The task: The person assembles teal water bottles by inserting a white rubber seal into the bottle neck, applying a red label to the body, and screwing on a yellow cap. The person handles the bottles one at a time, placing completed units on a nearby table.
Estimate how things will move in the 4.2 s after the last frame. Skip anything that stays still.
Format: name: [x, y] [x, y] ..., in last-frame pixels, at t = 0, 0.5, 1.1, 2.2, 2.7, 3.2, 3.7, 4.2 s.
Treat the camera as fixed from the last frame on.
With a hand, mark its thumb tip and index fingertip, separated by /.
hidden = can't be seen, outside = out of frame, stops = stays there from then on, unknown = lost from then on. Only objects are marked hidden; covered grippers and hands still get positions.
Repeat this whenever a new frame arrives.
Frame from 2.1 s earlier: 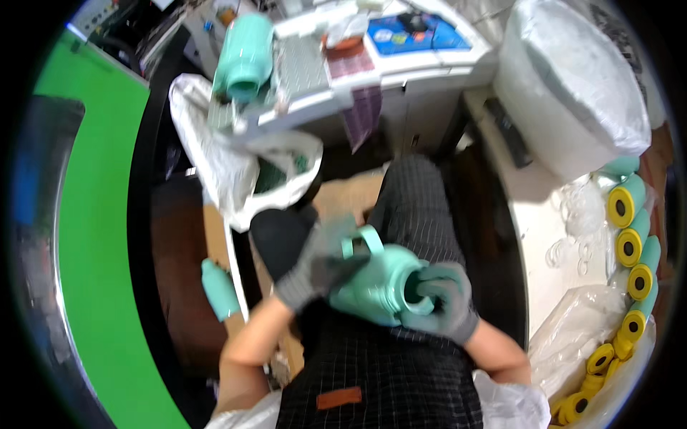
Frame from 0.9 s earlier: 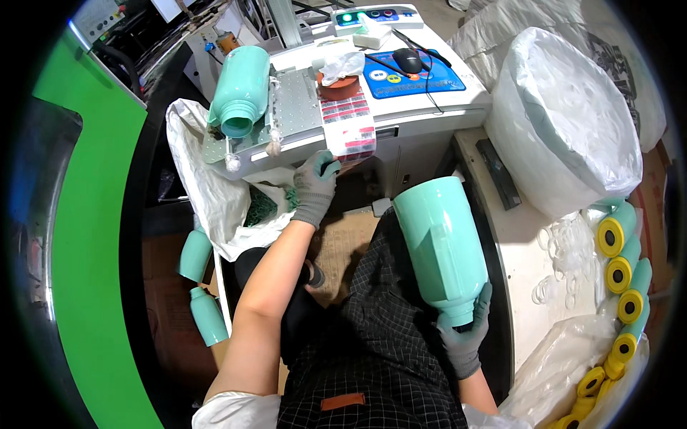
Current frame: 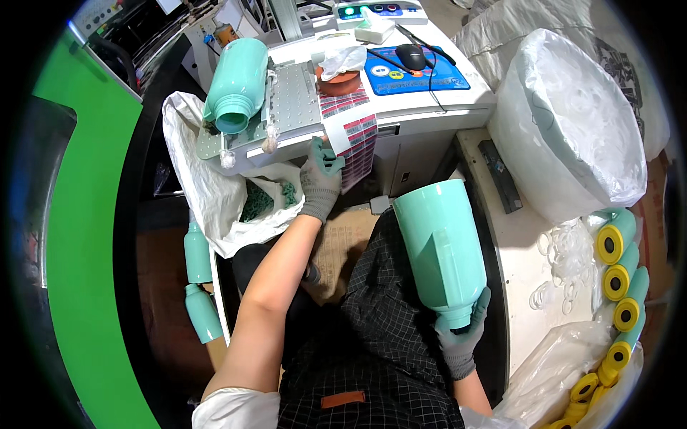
teal bottle with handle: [441, 249] [435, 250] [432, 254] [222, 77] [229, 76] [246, 84] stops
teal bottle with handle: [237, 84] [237, 84] [237, 84] [298, 316] [305, 313] [342, 314] [367, 316] [338, 315]
yellow cap: hidden hidden hidden hidden hidden hidden outside [484, 306]
red label: hidden [339, 176] [404, 226] hidden hidden hidden hidden hidden
left hand: [342, 160]/[324, 140] [335, 180]/[331, 174] [394, 224]/[380, 222] [331, 318]/[302, 277] [332, 315]/[305, 275] [297, 297]/[290, 253] [330, 287]/[334, 242] [285, 294]/[275, 264]
right hand: [440, 319]/[484, 285] [427, 319]/[476, 289] [422, 322]/[466, 300] [252, 128]/[228, 96] [236, 122]/[217, 98] [487, 310]/[517, 293] outside [523, 296]/[517, 282]

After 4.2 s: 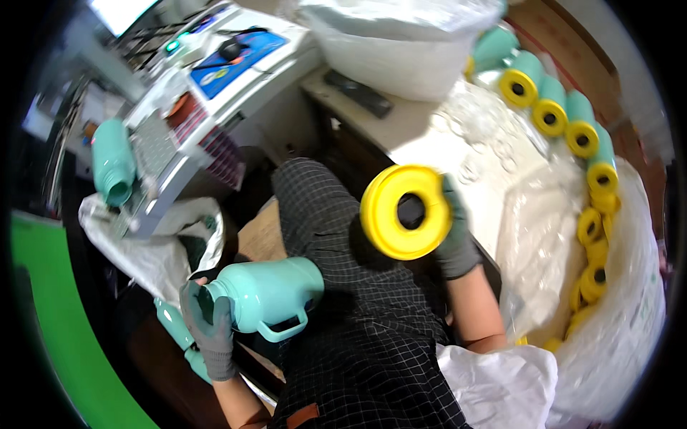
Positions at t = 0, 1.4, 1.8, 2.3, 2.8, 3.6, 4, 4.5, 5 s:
teal bottle with handle: [265, 294] [235, 285] [270, 268] [567, 72] [535, 36] [550, 71] [529, 46] [518, 43] [544, 50]
yellow cap: [406, 211] [243, 241] [336, 194] [576, 140] [538, 50] [546, 93] [521, 63] [500, 68] [536, 60]
left hand: [222, 302]/[201, 281] [206, 311]/[219, 303] [210, 316]/[210, 299] [316, 258]/[291, 215] [330, 252]/[314, 228] [204, 310]/[191, 309] [177, 300]/[171, 299] [167, 296]/[162, 295] [167, 281]/[163, 281]
right hand: [440, 180]/[425, 171] [340, 260]/[328, 216] [379, 210]/[357, 189] [589, 134]/[593, 131] [508, 38]/[539, 36] [531, 60]/[540, 58] [525, 68]/[546, 76] [509, 62]/[530, 77] [549, 67]/[563, 66]

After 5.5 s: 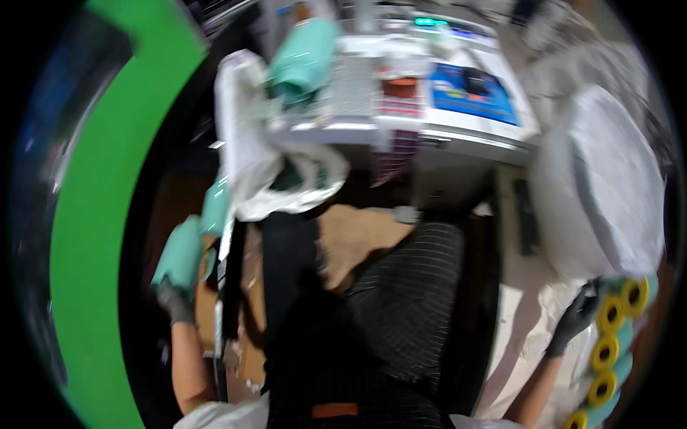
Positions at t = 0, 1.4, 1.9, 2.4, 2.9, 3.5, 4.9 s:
teal bottle with handle: [179, 257] [324, 315] [307, 323] [308, 312] [367, 326] [352, 306] [355, 340]
left hand: [167, 273]/[169, 271] [377, 370]/[400, 317] [343, 366]/[352, 319] [315, 338]/[326, 293] [366, 341]/[393, 298] [354, 342]/[346, 326] [360, 311]/[374, 291]
right hand: [580, 287]/[587, 278] [378, 363]/[385, 354] [376, 294]/[385, 270] [418, 285]/[424, 275] [540, 292]/[543, 296] [352, 347]/[361, 324] [360, 371]/[386, 353]

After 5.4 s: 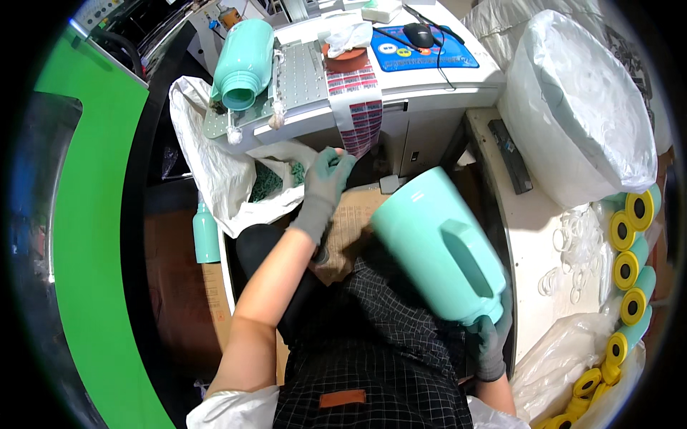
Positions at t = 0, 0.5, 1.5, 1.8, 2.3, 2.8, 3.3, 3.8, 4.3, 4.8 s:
teal bottle with handle: [244, 63] [244, 63] [244, 63] [244, 63] [239, 244] [299, 297] [340, 296] [348, 282] [346, 281] [350, 288]
teal bottle with handle: [442, 249] [445, 233] [440, 239] [456, 206] [317, 71] [234, 61] [240, 65] stops
red label: hidden [343, 144] [412, 213] [451, 163] [260, 53] hidden hidden hidden hidden hidden
white sack of yellow caps: [574, 373] [574, 373] [574, 373] [574, 373] [574, 373] [574, 373] [574, 373] outside hidden outside
left hand: [352, 164]/[342, 155] [344, 149]/[333, 135] [379, 224]/[363, 224] [271, 130]/[257, 102] [284, 283]/[233, 258] [317, 297]/[292, 256] [313, 296]/[306, 247] [319, 245]/[323, 207] [313, 241]/[314, 207] [322, 245]/[324, 205]
right hand: [480, 316]/[497, 271] [447, 308]/[498, 268] [436, 311]/[489, 272] [474, 285]/[513, 242] [341, 134]/[363, 75] [240, 115]/[224, 80] [354, 224]/[365, 183] [532, 385]/[538, 397] [577, 409]/[579, 406] [571, 402]/[565, 416]

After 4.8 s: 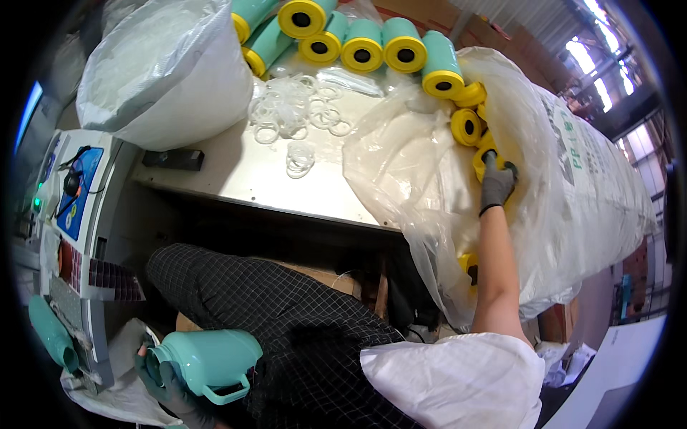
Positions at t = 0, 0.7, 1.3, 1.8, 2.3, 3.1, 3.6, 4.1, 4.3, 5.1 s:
teal bottle with handle: [207, 363] [190, 362] [178, 358] [173, 364] [192, 289] [373, 3] stops
yellow cap: [488, 161] [442, 146] [148, 320] [153, 310] [229, 192] [368, 10] [363, 32] stops
red label: hidden [223, 352] [185, 329] [203, 323] hidden hidden hidden hidden hidden hidden
white sack of yellow caps: [515, 182] [515, 182] [515, 182] [515, 182] [515, 182] [515, 182] [536, 200] [548, 215] [540, 208] [515, 180]
left hand: [160, 367]/[141, 345] [150, 391]/[140, 380] [199, 383]/[195, 372] [179, 404]/[182, 390] [191, 355]/[144, 343] [198, 299]/[177, 286] [209, 241]/[204, 229] [199, 267]/[191, 258] [201, 273]/[193, 262] [354, 284]/[339, 281]
right hand: [486, 155]/[501, 162] [460, 143]/[464, 140] [201, 318]/[174, 281] [206, 299]/[193, 276] [266, 190]/[258, 184] [341, 48]/[366, 26] [515, 150]/[525, 144] [538, 141]/[540, 134] [549, 117]/[553, 118] [349, 286]/[346, 281]

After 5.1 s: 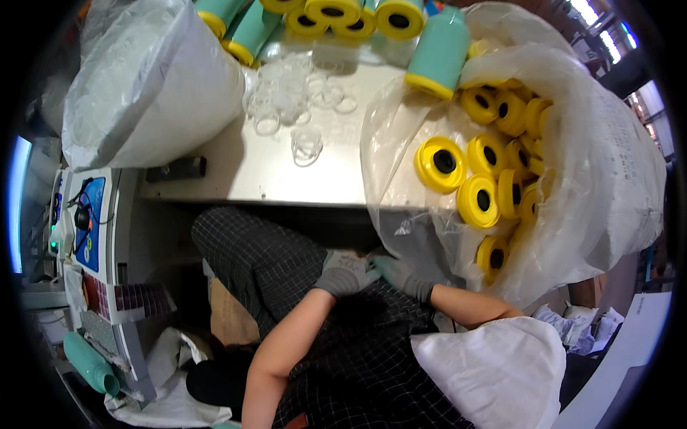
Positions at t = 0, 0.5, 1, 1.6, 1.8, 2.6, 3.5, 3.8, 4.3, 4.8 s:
teal bottle with handle: [333, 6] [333, 6] [333, 6] [333, 6] [333, 6] [333, 6] [333, 6] [388, 101] outside hidden
teal bottle with yellow cap: [438, 54] [438, 54] [438, 54] [438, 54] [434, 47] [441, 11] [433, 6] [433, 6] [433, 6] hidden
yellow cap: [333, 13] [333, 13] [333, 13] [333, 13] [333, 13] [333, 13] [333, 13] [393, 56] outside hidden
left hand: [378, 269]/[362, 266] [293, 300]/[283, 285] [300, 291]/[288, 280] [301, 288]/[290, 281] [298, 287]/[289, 281] [303, 283]/[293, 277] [303, 286]/[295, 279] [307, 285]/[296, 277] [310, 283]/[298, 272] [311, 274]/[293, 263]
right hand: [373, 270]/[371, 264] [369, 270]/[370, 272] [338, 254]/[329, 229] [481, 81]/[492, 81] [458, 64]/[472, 71] [432, 35]/[436, 11] [417, 116]/[427, 94] [351, 164]/[336, 145] outside [293, 27]/[298, 4]

